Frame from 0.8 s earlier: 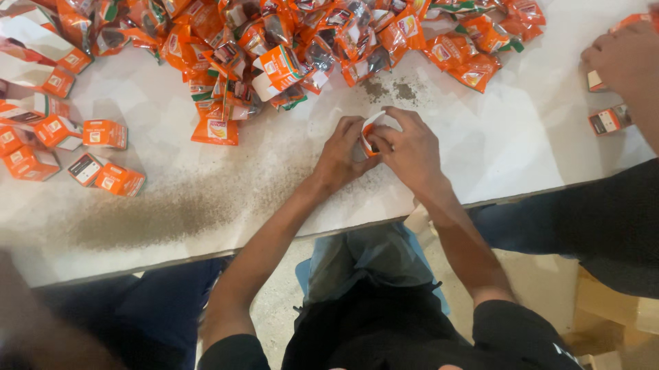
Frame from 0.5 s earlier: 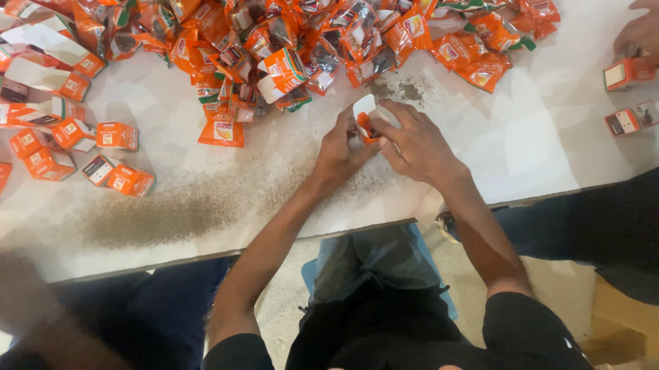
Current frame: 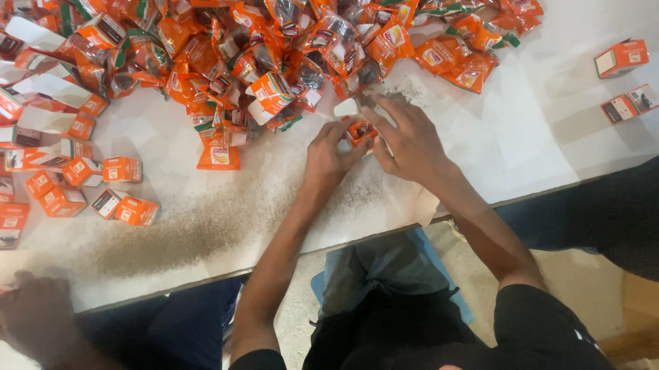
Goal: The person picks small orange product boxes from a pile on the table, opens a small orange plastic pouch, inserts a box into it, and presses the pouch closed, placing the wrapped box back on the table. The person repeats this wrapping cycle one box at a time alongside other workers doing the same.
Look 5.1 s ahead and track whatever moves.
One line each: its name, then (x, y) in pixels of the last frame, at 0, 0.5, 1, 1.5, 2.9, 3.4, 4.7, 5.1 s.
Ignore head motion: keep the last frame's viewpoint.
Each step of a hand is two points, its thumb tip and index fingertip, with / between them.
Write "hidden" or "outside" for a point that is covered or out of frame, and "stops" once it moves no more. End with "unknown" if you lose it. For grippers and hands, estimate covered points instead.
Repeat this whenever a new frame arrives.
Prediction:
small orange product box: (357, 131) (365, 145) (361, 146) (362, 147) (377, 130) (407, 70) stops
small orange product box: (270, 96) (270, 96) (270, 96) (270, 96) (270, 96) (270, 96) (358, 141) (362, 154)
orange plastic pouch with green edge: (359, 79) (359, 79) (359, 79) (359, 79) (359, 79) (359, 79) (419, 111) (375, 143)
left hand: (367, 144)/(354, 119) (372, 150)/(369, 142) (360, 149)/(346, 136) (359, 171)/(359, 149) (337, 154)/(338, 133) (304, 107)/(245, 73) (366, 154)/(365, 131) (373, 172)/(364, 120)
right hand: (383, 141)/(368, 116) (416, 181)/(409, 171) (367, 164)/(374, 136) (367, 166)/(364, 145) (384, 145)/(375, 127) (369, 122)/(362, 98) (419, 119)/(418, 96) (387, 154)/(381, 137)

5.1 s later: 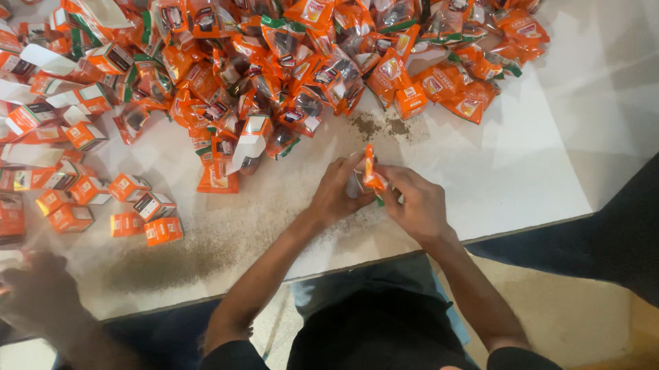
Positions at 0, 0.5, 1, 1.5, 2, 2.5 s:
small orange product box: (362, 181) (364, 174) (364, 174) (364, 165) (348, 159) (348, 160)
left hand: (373, 199)/(365, 149) (372, 204)/(368, 148) (373, 201)/(367, 155) (367, 188)/(348, 155) (348, 165)/(342, 148) (347, 180)/(344, 154)
right hand: (386, 185)/(381, 168) (382, 199)/(372, 171) (364, 172)/(364, 169) (361, 185)/(356, 169) (360, 178)/(358, 153) (355, 185)/(348, 162)

